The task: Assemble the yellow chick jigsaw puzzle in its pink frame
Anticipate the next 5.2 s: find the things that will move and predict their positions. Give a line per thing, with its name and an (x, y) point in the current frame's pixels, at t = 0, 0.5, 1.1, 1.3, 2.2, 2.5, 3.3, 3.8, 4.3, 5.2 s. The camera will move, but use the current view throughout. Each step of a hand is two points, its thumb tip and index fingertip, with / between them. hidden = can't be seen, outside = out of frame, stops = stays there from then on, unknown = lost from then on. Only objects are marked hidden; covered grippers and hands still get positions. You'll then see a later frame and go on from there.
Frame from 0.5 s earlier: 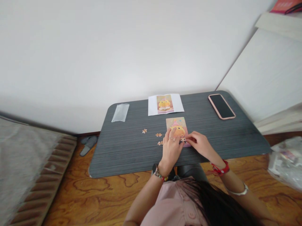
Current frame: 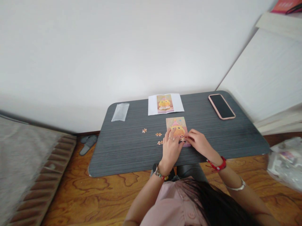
small jigsaw piece: (160, 143) (160, 143) (160, 143) (160, 143) (160, 143) (160, 143) (161, 143) (162, 143) (161, 144) (173, 141)
left hand: (182, 142)/(181, 141) (182, 143)/(181, 139) (179, 143)/(181, 137) (179, 142)/(182, 138) (179, 142)/(183, 138) (168, 139)/(169, 136) (158, 144)/(159, 142) (159, 144)/(160, 145) (159, 145)/(160, 145) (167, 147)/(170, 143)
right hand: (185, 138)/(184, 139) (185, 138)/(184, 139) (185, 137)/(186, 140) (185, 137)/(186, 139) (190, 141)/(184, 138) (189, 142)/(183, 140) (187, 141)/(182, 140) (167, 144)/(164, 142) (163, 144)/(165, 145) (178, 143)/(177, 143)

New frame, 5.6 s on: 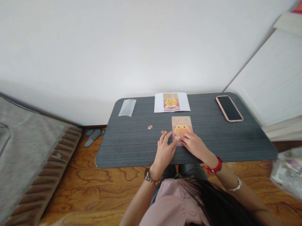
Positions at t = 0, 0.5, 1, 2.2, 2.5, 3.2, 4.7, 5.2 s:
small jigsaw piece: (164, 132) (164, 132) (164, 132) (181, 131) (187, 138) stops
left hand: (174, 145)/(179, 140) (175, 146)/(178, 142) (175, 145)/(178, 143) (160, 139)/(161, 136) (168, 140)/(170, 137) (172, 142)/(174, 138) (183, 147)/(188, 140) (185, 145)/(189, 141)
right hand: (181, 142)/(181, 142) (185, 143)/(180, 142) (184, 144)/(181, 143) (183, 133)/(181, 133) (187, 139)/(187, 140) (188, 139)/(188, 139) (194, 142)/(189, 141) (196, 145)/(190, 142)

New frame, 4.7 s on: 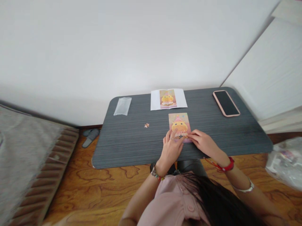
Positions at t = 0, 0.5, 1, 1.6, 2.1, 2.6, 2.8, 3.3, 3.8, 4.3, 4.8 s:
small jigsaw piece: (147, 126) (147, 126) (147, 125) (149, 126) (160, 129) (160, 130) (160, 130) (161, 131) (179, 133) (181, 135) (181, 135)
left hand: (181, 144)/(186, 137) (182, 142)/(186, 138) (154, 131)/(154, 125) (148, 127)/(148, 127) (153, 131)/(155, 126) (157, 133)/(159, 130) (157, 132)/(158, 129) (159, 133)/(159, 131) (178, 135)/(177, 134) (178, 139)/(179, 137) (177, 140)/(180, 138)
right hand: (191, 139)/(186, 137) (193, 141)/(188, 139) (192, 129)/(187, 129) (178, 133)/(174, 134) (161, 133)/(161, 129) (163, 130)/(164, 133) (162, 131)/(162, 130) (162, 131)/(163, 131) (180, 135)/(180, 135) (183, 138)/(182, 138) (184, 138)/(182, 137)

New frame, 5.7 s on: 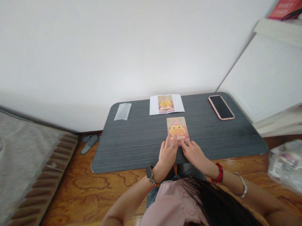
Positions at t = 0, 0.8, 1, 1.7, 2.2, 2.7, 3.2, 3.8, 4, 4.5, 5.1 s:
yellow chick puzzle in pink frame: (178, 131) (178, 132) (179, 133) (177, 131) (175, 132) (174, 132) (174, 131) (174, 132) (174, 131) (180, 134) (209, 146)
white reference sheet with chick picture: (166, 104) (166, 104) (166, 104) (166, 104) (166, 104) (168, 106) (168, 106) (168, 106) (168, 106) (173, 107) (199, 115)
left hand: (175, 147)/(180, 140) (170, 139)/(167, 122) (171, 140)/(168, 123) (170, 136)/(167, 122) (163, 119)/(155, 112) (163, 124)/(157, 115) stops
right hand: (185, 147)/(177, 143) (186, 138)/(182, 121) (188, 139)/(183, 122) (186, 137)/(181, 120) (180, 126)/(176, 112) (179, 127)/(174, 114) (180, 123)/(177, 113) (181, 124)/(178, 114) (181, 124)/(178, 113) (187, 126)/(183, 115) (215, 136)/(209, 123)

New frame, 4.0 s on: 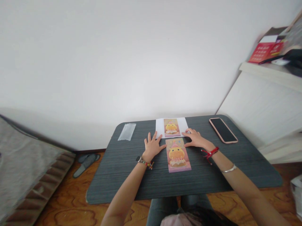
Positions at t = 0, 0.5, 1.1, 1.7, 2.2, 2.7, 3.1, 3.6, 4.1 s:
yellow chick puzzle in pink frame: (178, 154) (184, 158) (215, 173) (216, 166) (217, 166) (219, 164) stops
white reference sheet with chick picture: (172, 127) (177, 129) (202, 138) (202, 135) (203, 135) (205, 133) (204, 133) (206, 133) (208, 134)
right hand: (184, 146)/(181, 134) (191, 149)/(186, 137) (221, 161)/(214, 146) (222, 156)/(214, 144) (223, 155)/(215, 143) (224, 154)/(217, 142) (225, 154)/(217, 141) (227, 150)/(220, 137) (259, 171)/(262, 180)

